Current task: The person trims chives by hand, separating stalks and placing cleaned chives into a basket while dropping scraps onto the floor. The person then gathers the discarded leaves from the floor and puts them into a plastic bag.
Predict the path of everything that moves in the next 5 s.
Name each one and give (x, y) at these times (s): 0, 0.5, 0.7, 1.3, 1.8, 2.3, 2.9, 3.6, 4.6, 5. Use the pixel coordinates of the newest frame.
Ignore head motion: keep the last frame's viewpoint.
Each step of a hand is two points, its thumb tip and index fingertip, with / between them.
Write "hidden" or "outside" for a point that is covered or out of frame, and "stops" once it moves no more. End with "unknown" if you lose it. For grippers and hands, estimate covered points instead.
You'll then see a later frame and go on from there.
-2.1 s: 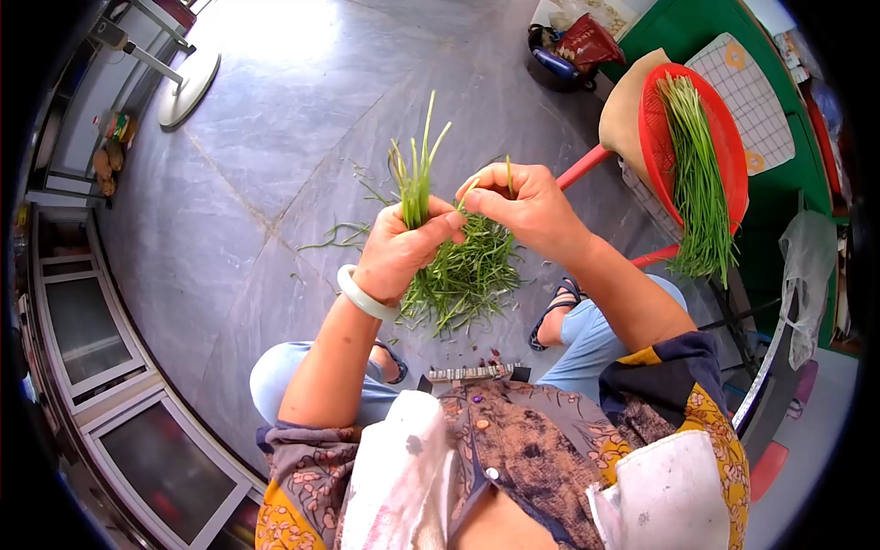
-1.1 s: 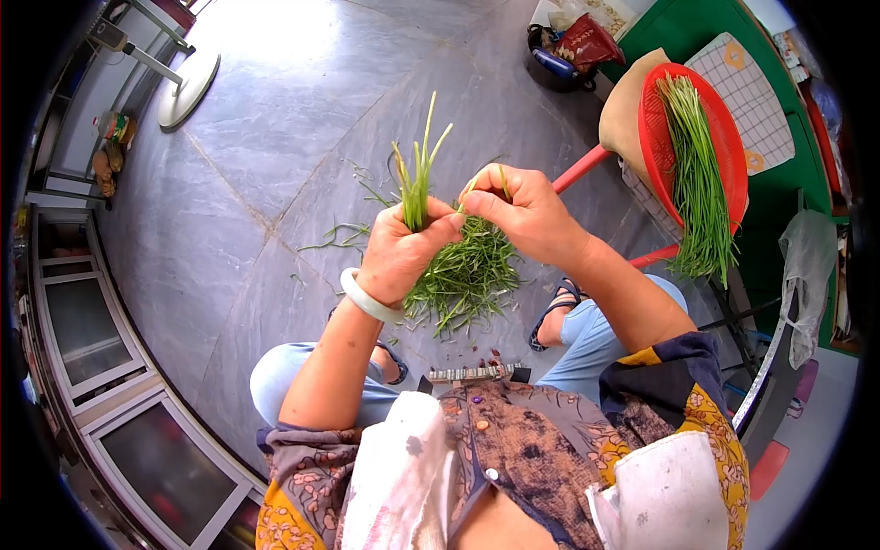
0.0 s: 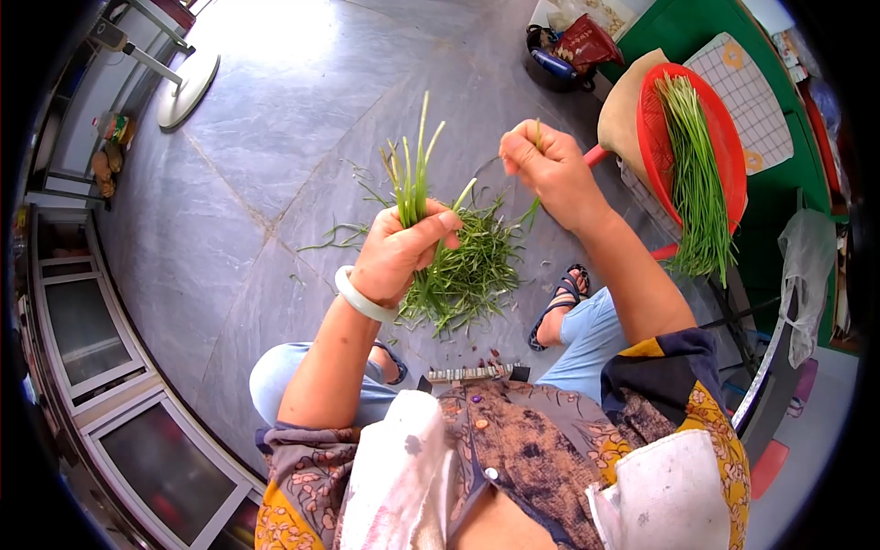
bunch of untrimmed chives: (411, 205) (401, 205) (415, 206) (415, 214) (433, 217) (423, 218) (430, 218) (332, 196) (394, 203) (408, 209)
bunch of cleaned chives: (536, 162) (505, 189) (494, 189) (654, 113) (509, 183) (572, 138) (555, 140) (611, 112) (499, 193) (507, 184)
left hand: (446, 217)/(453, 223) (432, 203)/(445, 213) (449, 209)/(463, 215) (444, 223)/(457, 233) (453, 214)/(478, 227) (450, 215)/(459, 238) (460, 217)/(470, 234) (358, 186)/(366, 185) (434, 197)/(446, 200) (450, 209)/(463, 212)
right hand: (502, 141)/(502, 167) (471, 190)/(459, 183) (463, 176)/(451, 195) (716, 94)/(693, 79) (470, 160)/(464, 168) (581, 86)/(567, 93) (551, 94)/(532, 86) (634, 75)/(611, 67) (480, 143)/(454, 161) (483, 145)/(469, 155)

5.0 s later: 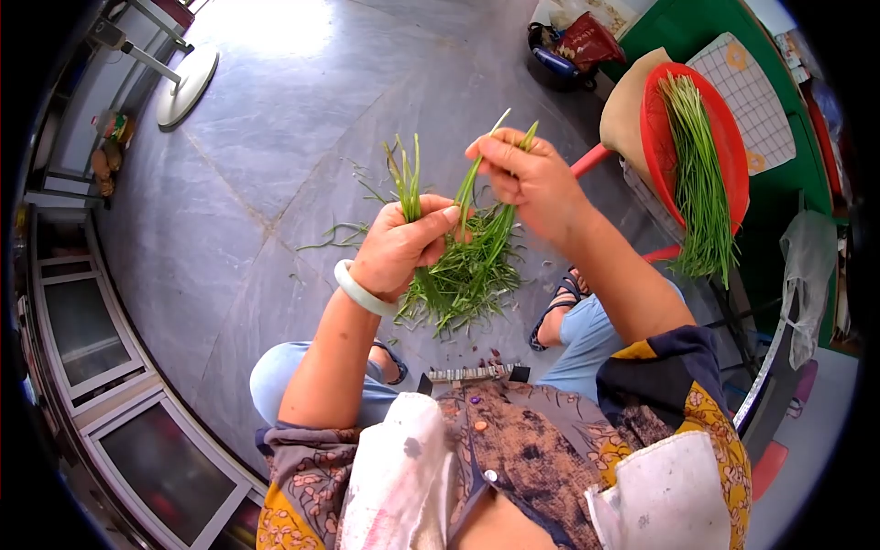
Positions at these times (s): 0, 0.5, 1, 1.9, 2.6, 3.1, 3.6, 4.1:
bunch of untrimmed chives: (411, 210) (424, 232) (426, 232) (417, 217) (457, 219) (458, 224) (453, 218) (422, 218)
bunch of cleaned chives: (512, 186) (543, 173) (550, 166) (544, 168) (507, 191) (508, 195) (510, 196) (547, 164)
left hand: (453, 210)/(467, 214) (460, 248)/(473, 242) (457, 249)/(474, 238) (455, 214)/(460, 208) (490, 218)/(489, 221) (486, 217)/(489, 220) (483, 211)/(489, 220) (457, 214)/(469, 222)
right hand: (487, 146)/(473, 156) (538, 115)/(523, 122) (542, 111)/(527, 116) (546, 104)/(531, 110) (508, 134)/(486, 144) (523, 128)/(492, 141) (540, 121)/(508, 142) (546, 95)/(521, 147)

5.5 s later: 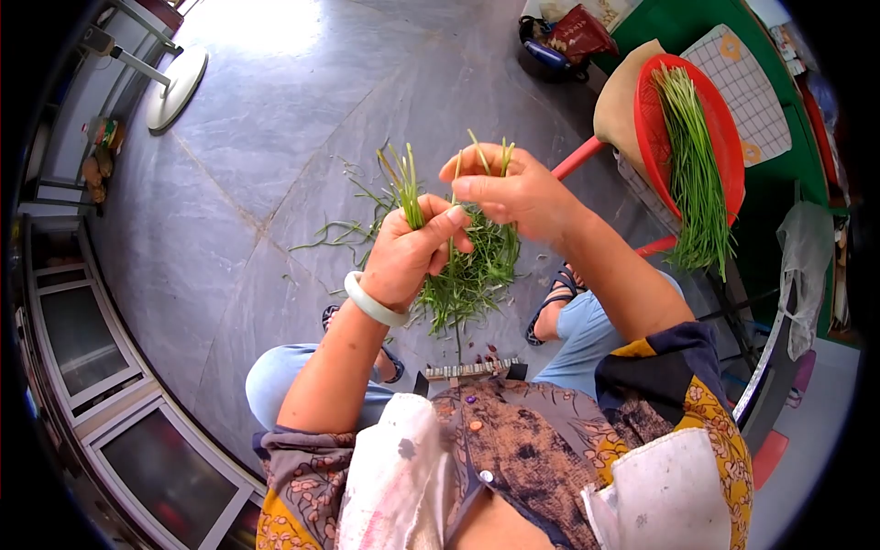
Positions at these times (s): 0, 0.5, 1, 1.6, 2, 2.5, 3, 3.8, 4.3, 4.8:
bunch of untrimmed chives: (414, 216) (421, 215) (420, 217) (416, 217) (416, 215) (413, 216) (414, 217) (408, 218) (395, 215) (391, 211)
bunch of cleaned chives: (505, 192) (502, 195) (511, 179) (517, 175) (502, 185) (496, 193) (500, 187) (522, 173) (515, 168) (517, 166)
left hand: (456, 211)/(462, 222) (462, 213)/(459, 226) (463, 217)/(460, 230) (459, 214)/(459, 226) (456, 212)/(461, 226) (450, 210)/(458, 222) (455, 214)/(460, 226) (449, 216)/(461, 236) (432, 205)/(451, 222) (427, 202)/(447, 216)
right hand: (462, 175)/(458, 183) (464, 183)/(458, 185) (475, 156)/(472, 162) (482, 150)/(480, 158) (464, 167)/(460, 182) (455, 188)/(453, 196) (456, 191)/(446, 202) (477, 163)/(471, 176) (474, 179)/(484, 180) (470, 170)/(466, 167)

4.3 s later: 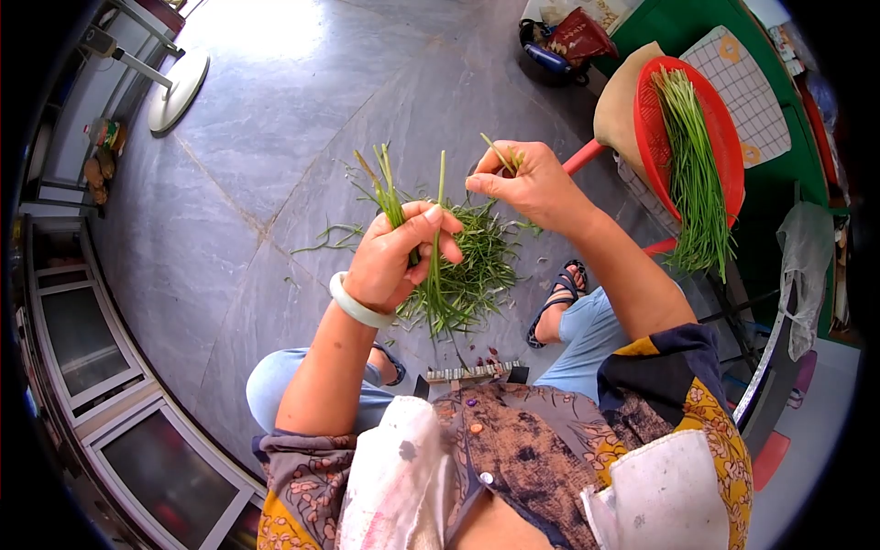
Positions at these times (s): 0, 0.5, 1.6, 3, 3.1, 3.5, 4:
bunch of untrimmed chives: (396, 219) (392, 214) (394, 210) (422, 219) (421, 221) (401, 230) (411, 239)
bunch of cleaned chives: (514, 172) (517, 170) (506, 176) (550, 150) (558, 144) (597, 129) (562, 138)
left hand: (432, 208)/(452, 225) (428, 205)/(447, 219) (431, 203)/(450, 217) (460, 219)/(473, 232) (459, 223)/(471, 235) (439, 234)/(445, 244) (421, 228)/(455, 226)
right hand: (474, 183)/(484, 184) (470, 174)/(466, 170) (459, 177)/(475, 197) (586, 74)/(566, 86) (607, 69)/(589, 80) (663, 70)/(645, 67) (577, 76)/(542, 102)

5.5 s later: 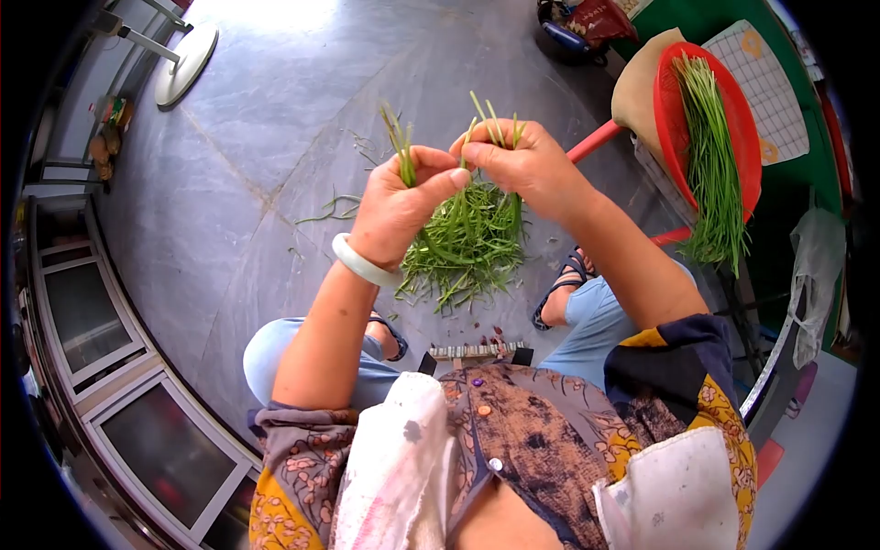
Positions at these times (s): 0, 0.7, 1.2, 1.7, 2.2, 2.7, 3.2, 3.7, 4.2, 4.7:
bunch of untrimmed chives: (408, 175) (408, 178) (403, 182) (411, 183) (416, 190) (401, 187) (424, 184) (431, 199) (422, 198) (406, 198)
bunch of cleaned chives: (512, 165) (502, 165) (538, 122) (506, 156) (517, 151) (518, 158) (507, 162) (567, 119) (600, 104) (627, 107)
left hand: (458, 172)/(455, 166) (456, 186)/(456, 179) (447, 189)/(451, 184) (455, 187)/(461, 185) (451, 190)/(466, 200) (434, 177)/(452, 188) (457, 181)/(474, 196) (464, 201)/(478, 221) (454, 200)/(468, 219) (425, 186)/(455, 188)
right hand: (469, 153)/(459, 159) (474, 166)/(456, 116) (509, 122)/(503, 108) (462, 165)/(461, 175) (478, 160)/(473, 174) (487, 174)/(511, 176) (481, 124)/(471, 144) (620, 47)/(603, 51) (669, 47)/(654, 46) (671, 38)/(643, 31)

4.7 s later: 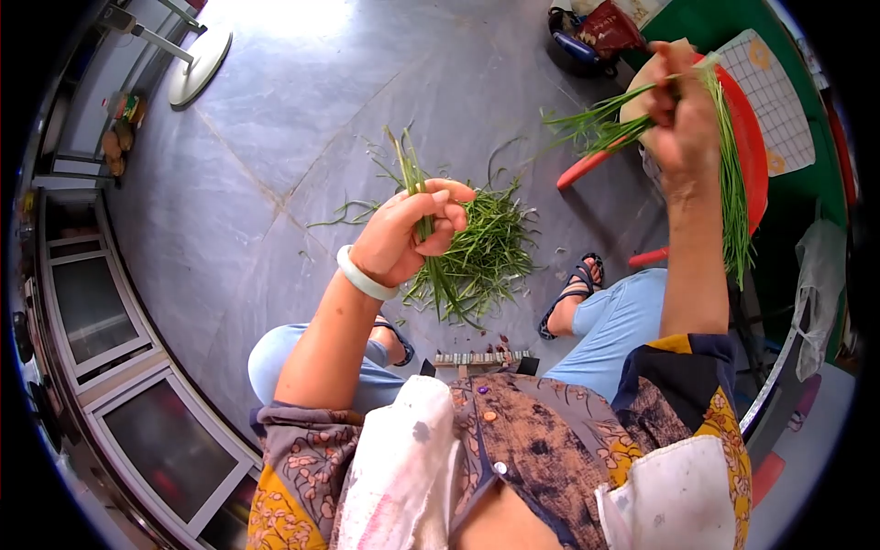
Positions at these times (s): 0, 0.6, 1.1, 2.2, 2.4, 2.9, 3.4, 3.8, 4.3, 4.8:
bunch of untrimmed chives: (419, 206) (449, 230) (405, 203) (420, 184) (416, 185) (425, 193) (414, 189) (416, 190) (416, 193) (405, 192)
bunch of cleaned chives: (635, 121) (507, 188) (557, 156) (521, 169) (522, 170) (521, 175) (516, 172) (511, 175) (541, 140) (543, 143)
left hand: (438, 195)/(467, 197) (452, 202)/(503, 223) (404, 173)/(432, 190) (461, 183)/(470, 180) (461, 185)/(470, 188) (464, 193)/(474, 199) (458, 193)/(465, 191) (466, 202)/(466, 197) (463, 202)/(463, 199) (451, 198)/(453, 197)
right hand: (678, 52)/(651, 46) (467, 175)/(454, 193) (540, 106)/(533, 118) (489, 140)/(484, 148) (485, 146)/(483, 155) (487, 159)/(475, 165) (476, 172)/(470, 177) (480, 186)/(465, 153) (504, 139)/(504, 101) (511, 146)/(508, 148)

